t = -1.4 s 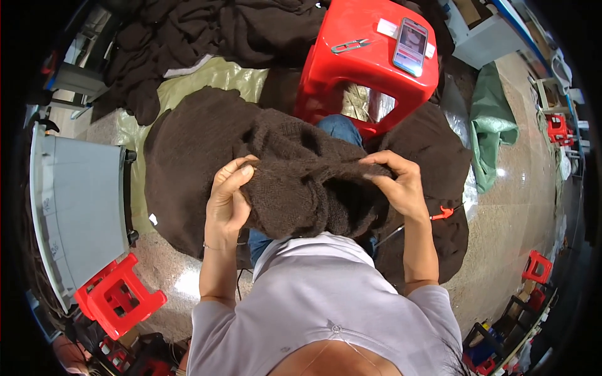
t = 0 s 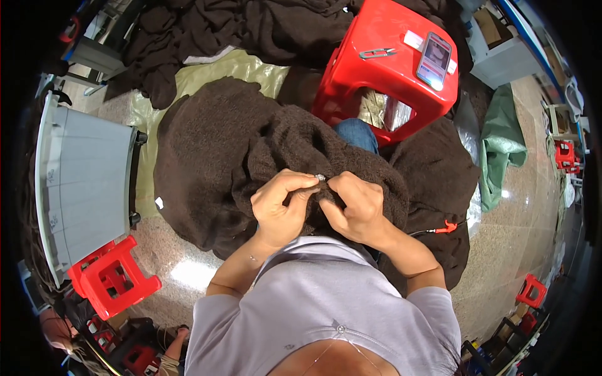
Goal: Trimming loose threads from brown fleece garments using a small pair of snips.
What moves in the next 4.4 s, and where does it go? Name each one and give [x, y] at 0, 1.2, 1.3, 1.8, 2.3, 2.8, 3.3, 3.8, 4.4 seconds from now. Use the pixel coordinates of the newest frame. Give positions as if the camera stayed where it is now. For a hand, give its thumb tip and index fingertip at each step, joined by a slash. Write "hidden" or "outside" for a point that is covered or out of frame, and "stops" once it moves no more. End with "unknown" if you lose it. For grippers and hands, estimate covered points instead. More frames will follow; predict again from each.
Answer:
brown fleece garment: [315, 164] [306, 167] [304, 167] [314, 168] [329, 178] [333, 179] [285, 167] [280, 253] [276, 259]
left hand: [313, 182]/[312, 179] [305, 175]/[308, 170] [310, 182]/[311, 175] [302, 163]/[305, 147] [272, 162]/[280, 153] [293, 161]/[300, 161] [307, 173]/[311, 169] [277, 240]/[272, 237] [266, 240]/[259, 233]
right hand: [326, 198]/[333, 189] [319, 176]/[322, 175] [319, 168]/[326, 170] [313, 174]/[319, 173] [375, 178]/[373, 163] [420, 176]/[421, 170] [326, 184]/[318, 183] [284, 225]/[274, 227] [270, 243]/[268, 234]

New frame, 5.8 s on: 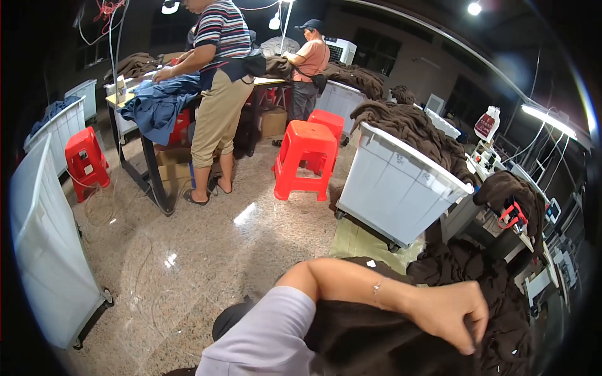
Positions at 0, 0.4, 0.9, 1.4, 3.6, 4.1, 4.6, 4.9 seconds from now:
brown fleece garment: [381, 343] [354, 364] [369, 363] [367, 357] [354, 350] [355, 352] [358, 357] [358, 357]
left hand: [464, 353]/[468, 344] outside [397, 372]/[400, 370] [404, 353]/[408, 355] [370, 348]/[372, 344] stops
right hand: outside outside [408, 371]/[404, 375] [403, 358]/[400, 361] [398, 348]/[392, 354] stops

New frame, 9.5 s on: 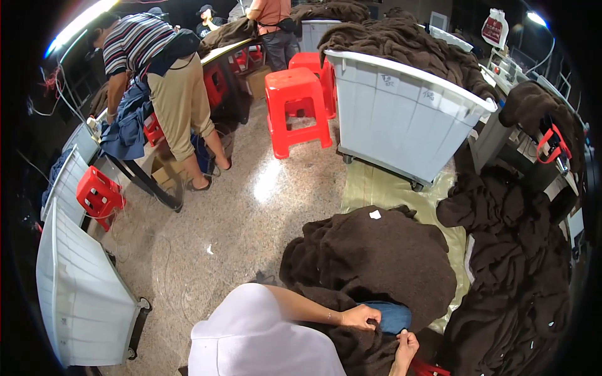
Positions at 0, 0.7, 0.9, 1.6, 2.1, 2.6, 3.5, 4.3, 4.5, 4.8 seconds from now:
brown fleece garment: [359, 348] [359, 340] [359, 338] [353, 330] [355, 330] [361, 345] stops
left hand: [373, 328]/[376, 323] [373, 327]/[374, 322] [373, 324]/[376, 319] [270, 61]/[177, 53] [341, 183]/[339, 185] [377, 332]/[384, 319] [386, 323]/[385, 320] stops
right hand: [404, 331]/[400, 340] [402, 332]/[399, 337] [403, 332]/[399, 336] [403, 331]/[398, 339] [404, 331]/[399, 340] [403, 332]/[398, 340] [408, 333]/[402, 340] [381, 331]/[383, 332] stops

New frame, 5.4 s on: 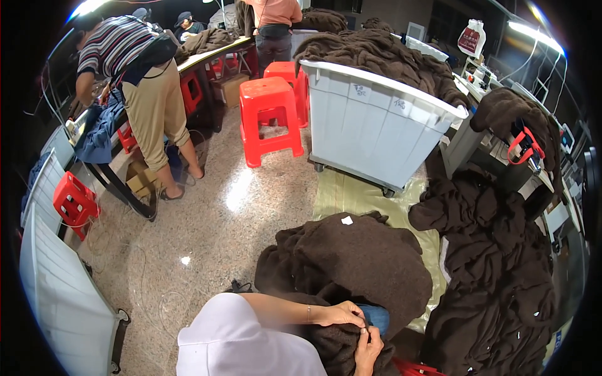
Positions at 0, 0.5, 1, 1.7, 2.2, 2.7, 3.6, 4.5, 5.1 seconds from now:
brown fleece garment: [337, 346] [349, 347] [365, 354] [375, 374] [367, 372] [378, 374] hidden hidden hidden
left hand: [364, 324]/[363, 326] [367, 314]/[368, 317] [387, 318]/[388, 322] [389, 347]/[390, 348] [370, 352]/[377, 351] [371, 344]/[391, 350] [359, 288]/[367, 287] [330, 346]/[329, 349] [332, 345]/[330, 348]
right hand: [366, 330]/[366, 331] [388, 361]/[393, 356] outside/[413, 374] [380, 364]/[390, 363] [369, 368]/[377, 363] [373, 357]/[388, 357] unknown

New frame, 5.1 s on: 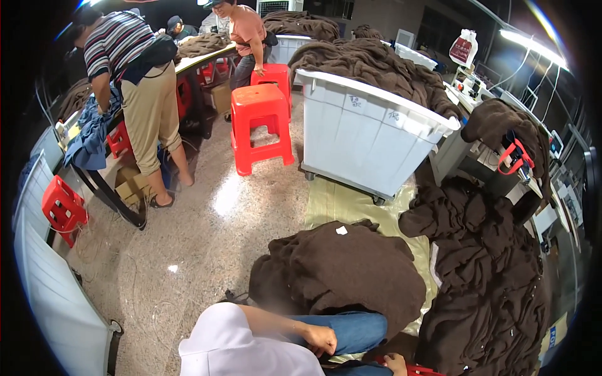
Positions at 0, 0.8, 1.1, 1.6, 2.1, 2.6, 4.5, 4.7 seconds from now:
brown fleece garment: [350, 271] [350, 271] [350, 271] [350, 271] [350, 271] [357, 278] [343, 340] [348, 339]
left hand: [333, 352]/[330, 355] [238, 87]/[208, 57] [218, 80]/[182, 71] [282, 183]/[287, 172] [306, 289]/[305, 283] [341, 262]/[343, 255] [326, 310]/[325, 307] [326, 299]/[321, 300]
right hand: [386, 357]/[388, 356] [385, 360]/[387, 359] [386, 358]/[389, 357] [391, 356]/[394, 358] [392, 365]/[396, 364] [353, 331]/[366, 323] outside outside

